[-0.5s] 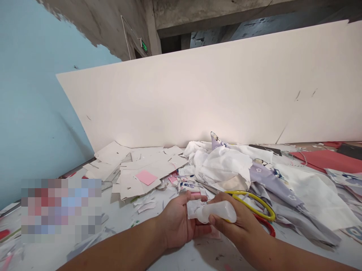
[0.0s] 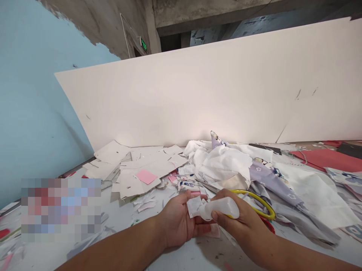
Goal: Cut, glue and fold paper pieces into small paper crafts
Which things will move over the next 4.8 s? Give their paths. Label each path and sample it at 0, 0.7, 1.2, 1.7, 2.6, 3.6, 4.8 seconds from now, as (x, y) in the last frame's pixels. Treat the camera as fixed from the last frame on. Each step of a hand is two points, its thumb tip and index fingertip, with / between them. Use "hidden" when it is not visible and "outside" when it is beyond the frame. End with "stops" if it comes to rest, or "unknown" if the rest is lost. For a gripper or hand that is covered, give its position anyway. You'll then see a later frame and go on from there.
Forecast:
small glue bottle with yellow label: (221, 209) (224, 204) (227, 201) (229, 197) (230, 196) (231, 196) hidden
small white square piece: (195, 206) (196, 206) (197, 206) (198, 206) (199, 210) (203, 215) hidden
left hand: (195, 191)/(207, 197) (194, 190)/(209, 198) (193, 190)/(210, 201) (194, 191)/(209, 201) (196, 193)/(219, 216) (198, 196)/(223, 222) (189, 188)/(196, 198)
right hand: (211, 207)/(216, 212) (215, 202)/(224, 210) (218, 198)/(228, 208) (221, 195)/(231, 205) (221, 192)/(228, 202) (220, 194)/(228, 200) unknown

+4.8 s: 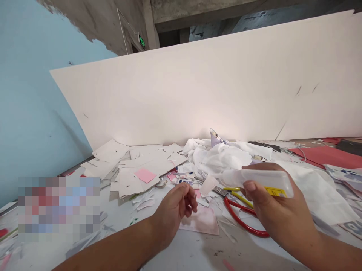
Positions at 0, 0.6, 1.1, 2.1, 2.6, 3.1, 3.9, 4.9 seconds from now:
small glue bottle with yellow label: hidden (230, 193) (229, 194) (214, 193) stops
small white square piece: hidden (202, 206) (205, 210) (192, 194) (190, 186) (191, 183) (193, 183) (198, 185)
left hand: (188, 186)/(195, 196) (199, 200)/(210, 202) (203, 209)/(212, 213) (189, 189)/(194, 188) (184, 184)/(195, 180) (183, 181)/(196, 177) (186, 197)/(189, 183) (207, 217)/(194, 181)

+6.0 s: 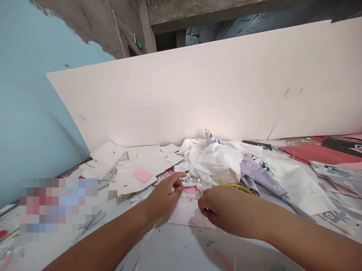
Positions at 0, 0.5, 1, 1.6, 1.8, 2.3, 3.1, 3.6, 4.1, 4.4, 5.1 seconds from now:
small white square piece: (191, 194) (190, 198) (189, 201) (189, 204) (189, 204) (189, 205) (195, 212) stops
left hand: (182, 187)/(186, 176) (181, 197)/(191, 186) (182, 198)/(190, 186) (186, 197)/(189, 182) (189, 202)/(190, 182) (191, 210)/(190, 182) (191, 209)/(190, 183) (191, 211)/(190, 183) (190, 207)/(190, 183) (190, 209)/(191, 185) (193, 210)/(190, 184)
right hand: (216, 212)/(219, 222) (205, 211)/(208, 219) (202, 206)/(205, 213) (201, 205)/(203, 210) (202, 206)/(203, 211) (202, 206)/(204, 212) (212, 212)/(202, 209) (207, 213)/(210, 222) stops

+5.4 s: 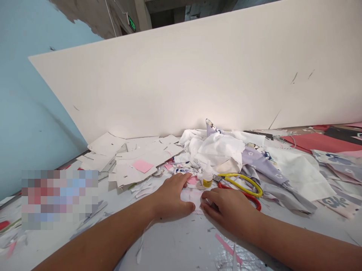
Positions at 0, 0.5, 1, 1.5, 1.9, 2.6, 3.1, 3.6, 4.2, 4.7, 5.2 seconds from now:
small glue bottle with yellow label: (207, 176) (207, 176) (207, 176) (207, 176) (207, 176) (207, 188) (209, 191) (210, 194) (212, 197) (212, 194) (204, 204)
left hand: (192, 206)/(191, 175) (191, 199)/(192, 178) (190, 193)/(191, 178) (190, 191)/(189, 179) (190, 192)/(190, 181) (192, 195)/(191, 181) (191, 196)/(191, 182) (191, 196)/(191, 181) (191, 195)/(191, 182) (192, 196)/(193, 183) (194, 196)/(192, 180)
right hand: (206, 203)/(208, 208) (207, 201)/(207, 207) (213, 200)/(210, 209) (214, 202)/(208, 209) (214, 183)/(213, 172) (206, 192)/(207, 192) (208, 195)/(208, 193) (208, 198)/(208, 196) (209, 202)/(212, 200) (208, 200)/(204, 193) (203, 212)/(197, 207)

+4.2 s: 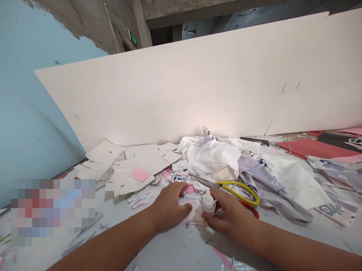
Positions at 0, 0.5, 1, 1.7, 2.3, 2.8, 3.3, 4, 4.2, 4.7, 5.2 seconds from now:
small glue bottle with yellow label: (208, 206) (208, 204) (201, 214) (196, 215) (195, 212) (195, 210) (205, 197) (208, 189) (201, 193) (197, 198) (197, 201)
right hand: (206, 212)/(209, 210) (204, 210)/(200, 202) (200, 223)/(194, 218) (195, 221)/(194, 217) (194, 216)/(194, 209) (192, 215)/(194, 211) (200, 186)/(205, 191) (202, 186)/(209, 185) (196, 195)/(203, 189) (192, 205)/(199, 196) (194, 206)/(199, 199)

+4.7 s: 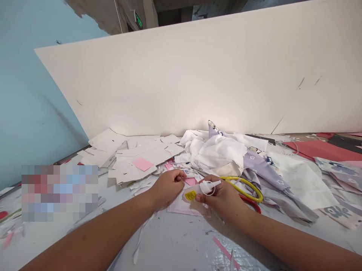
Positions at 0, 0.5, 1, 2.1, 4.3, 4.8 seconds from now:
small glue bottle with yellow label: (201, 190) (201, 193) (201, 199) (217, 177) (220, 180) (220, 180)
scissors with red and yellow handles: (230, 182) (230, 182) (230, 182) (230, 182) (274, 136) (272, 144)
large white cardboard sheet: (147, 156) (147, 156) (147, 156) (147, 156) (142, 105) (145, 105)
pink paper square: (142, 164) (142, 164) (142, 164) (142, 164) (153, 169) (167, 173)
left hand: (183, 184)/(187, 180) (183, 184)/(187, 180) (183, 183)/(187, 181) (181, 172)/(183, 165) (125, 131)/(119, 127) (127, 129)/(120, 128)
right hand: (195, 197)/(203, 189) (197, 198)/(202, 192) (197, 205)/(201, 194) (213, 179)/(218, 167) (256, 142)/(263, 145) (261, 145)/(263, 158)

